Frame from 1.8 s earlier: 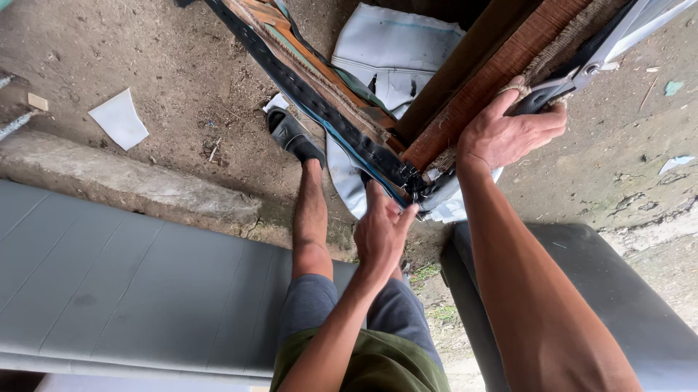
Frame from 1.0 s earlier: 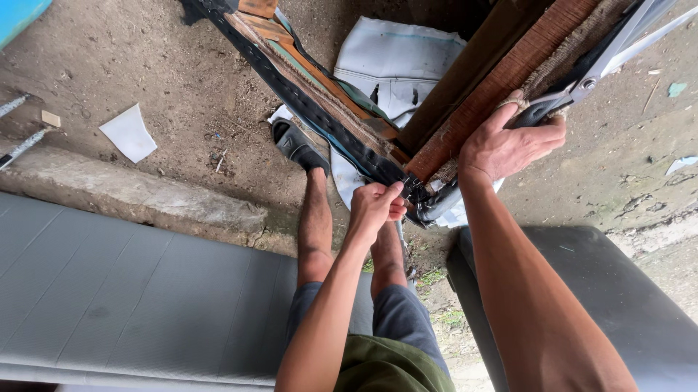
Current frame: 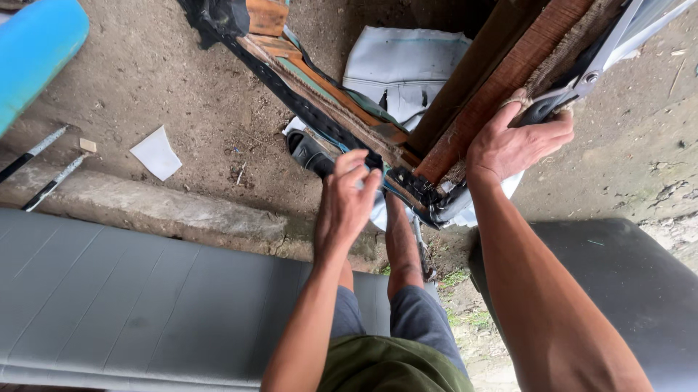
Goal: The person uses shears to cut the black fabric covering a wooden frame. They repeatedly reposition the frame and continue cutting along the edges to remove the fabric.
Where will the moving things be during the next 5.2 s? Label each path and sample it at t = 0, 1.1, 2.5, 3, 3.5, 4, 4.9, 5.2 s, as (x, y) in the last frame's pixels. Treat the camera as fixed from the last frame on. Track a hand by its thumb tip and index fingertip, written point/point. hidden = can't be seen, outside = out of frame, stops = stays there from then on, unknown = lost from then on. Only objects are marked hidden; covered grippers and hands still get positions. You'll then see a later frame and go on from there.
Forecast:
large metal shears: (589, 78) (587, 80) (578, 84) (584, 80) (576, 102) (501, 206) (579, 315) outside
left hand: (374, 174)/(370, 187) (356, 154)/(345, 175) (456, 205)/(448, 194) (444, 218)/(434, 205) (448, 233)/(435, 220) (424, 217)/(422, 204) (560, 331)/(548, 304) outside
right hand: (518, 104)/(561, 112) (519, 100)/(562, 111) (513, 108)/(558, 115) (520, 99)/(560, 109) (542, 127)/(557, 132) (478, 244)/(480, 240) (541, 370)/(537, 351) (685, 332)/(689, 315)

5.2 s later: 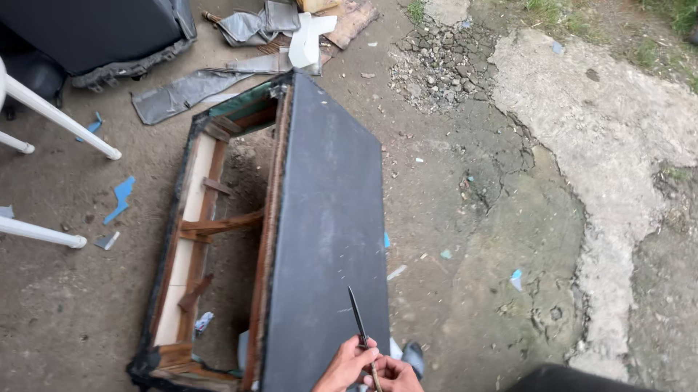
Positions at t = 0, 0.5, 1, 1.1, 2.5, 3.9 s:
large metal shears: (363, 340) (495, 252) (514, 117) (515, 92) (394, 29) (315, 72)
left hand: (375, 353)/(374, 348) (510, 267)/(492, 261) (513, 130)/(504, 122) (491, 115)/(484, 115) (368, 91)/(364, 96) (281, 93)/(281, 96)
right hand: (367, 379)/(369, 370) (514, 256)/(508, 247) (517, 106)/(511, 113) (518, 79)/(513, 85) (379, 27)/(382, 33) (301, 71)/(307, 75)

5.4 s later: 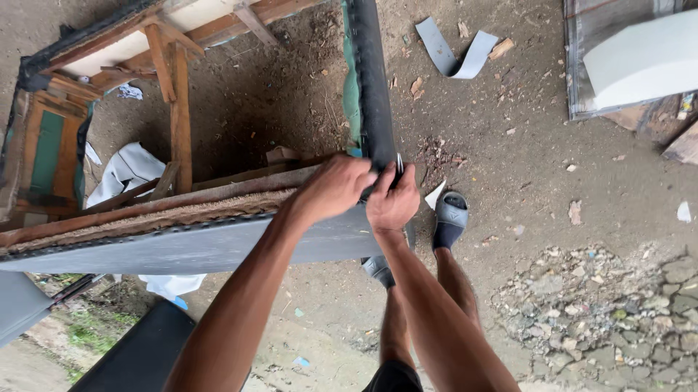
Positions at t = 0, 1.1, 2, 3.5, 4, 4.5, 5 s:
large metal shears: (398, 180) (416, 202) (378, 222) (381, 221) (381, 220) (421, 219) (387, 220)
left hand: (369, 175)/(357, 190) (362, 201)/(357, 192) (332, 177)/(327, 176) (321, 178)/(315, 179) stops
right hand: (392, 160)/(393, 169) (411, 196)/(410, 210) (374, 220)/(379, 221) (375, 219)/(379, 226) (375, 212)/(382, 219) (375, 206)/(391, 214) (380, 220)/(389, 229)

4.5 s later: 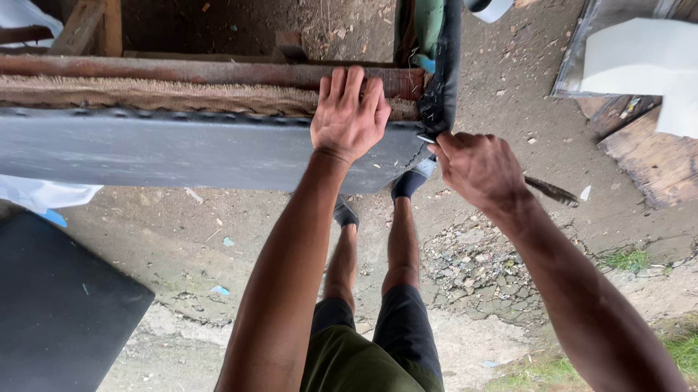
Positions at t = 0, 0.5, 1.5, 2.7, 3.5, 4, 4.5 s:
large metal shears: (491, 169) (445, 163) (493, 168) (486, 223) (459, 211) (509, 192) (507, 146)
left hand: (377, 93)/(368, 95) (381, 92)/(371, 89) (381, 94)/(370, 93) (409, 125)/(399, 121) (469, 215)/(462, 201) (421, 155)/(410, 148) (414, 139)/(416, 136)
right hand: (434, 143)/(449, 156) (441, 161)/(440, 173) (432, 146)/(454, 158) (500, 197)/(482, 192) (500, 269)/(478, 246) (531, 248)/(524, 232) (562, 193)/(553, 177)

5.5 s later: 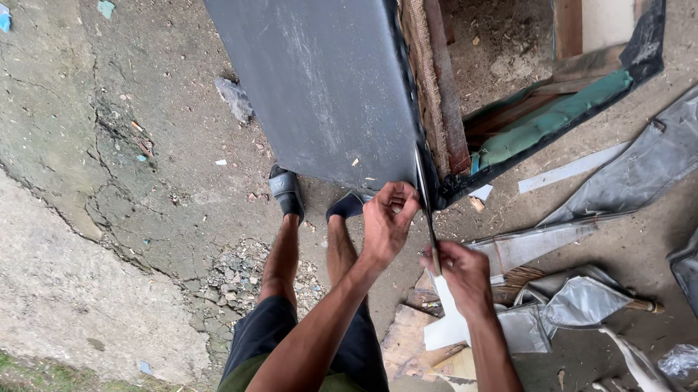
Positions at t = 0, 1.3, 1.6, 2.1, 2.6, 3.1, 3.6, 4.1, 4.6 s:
large metal shears: (429, 218) (541, 233) (503, 198) (476, 184) (473, 190) (482, 194) (460, 194) (450, 199) (476, 200)
black fabric cover: (327, 87) (316, 101) (313, 102) (315, 125) (313, 124) (310, 124) (311, 128) (310, 129) (316, 132)
left hand: (415, 196)/(412, 196) (406, 181)/(418, 176) (408, 182)/(414, 181) (413, 198)/(411, 197) (410, 197)/(411, 198) (406, 195)/(411, 191) (407, 199)/(413, 194) (403, 197)/(410, 192) (406, 191)/(413, 186)
right hand: (424, 261)/(426, 250) (570, 284)/(579, 259) (575, 236)/(564, 202) (569, 187)/(531, 165) (543, 215)/(546, 192) (570, 231)/(561, 206) (540, 214)/(528, 195) (527, 222)/(515, 204) (553, 228)/(546, 210)

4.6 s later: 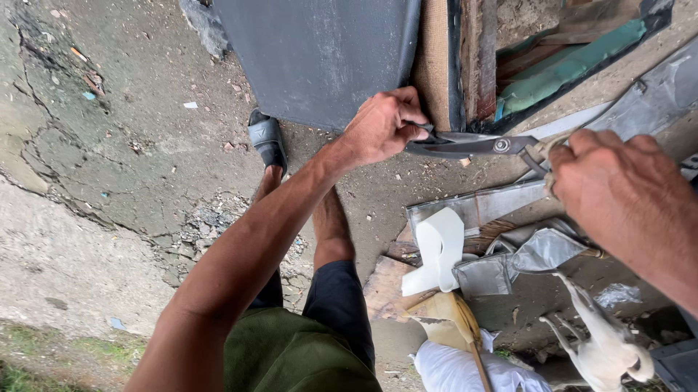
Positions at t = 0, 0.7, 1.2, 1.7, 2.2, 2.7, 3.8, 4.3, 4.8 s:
large metal shears: (502, 145) (505, 127) (505, 131) (508, 162) (475, 150) (454, 179) (447, 181) (445, 90) outside
black fabric cover: (322, 60) (322, 74) (319, 73) (316, 75) (312, 74) (313, 75) outside outside outside
left hand: (421, 135)/(429, 129) (419, 137)/(429, 128) (418, 140)/(428, 130) (411, 124)/(421, 115) (417, 128)/(425, 119) (405, 134)/(411, 131) (400, 98)/(365, 75) outside outside
right hand: (584, 174)/(577, 155) (581, 141)/(591, 146) (565, 167)/(590, 160) (562, 208)/(586, 197) (528, 193)/(540, 178) (504, 221)/(518, 214) (441, 237)/(438, 225) (428, 160)/(426, 151) (431, 36)/(428, 46)

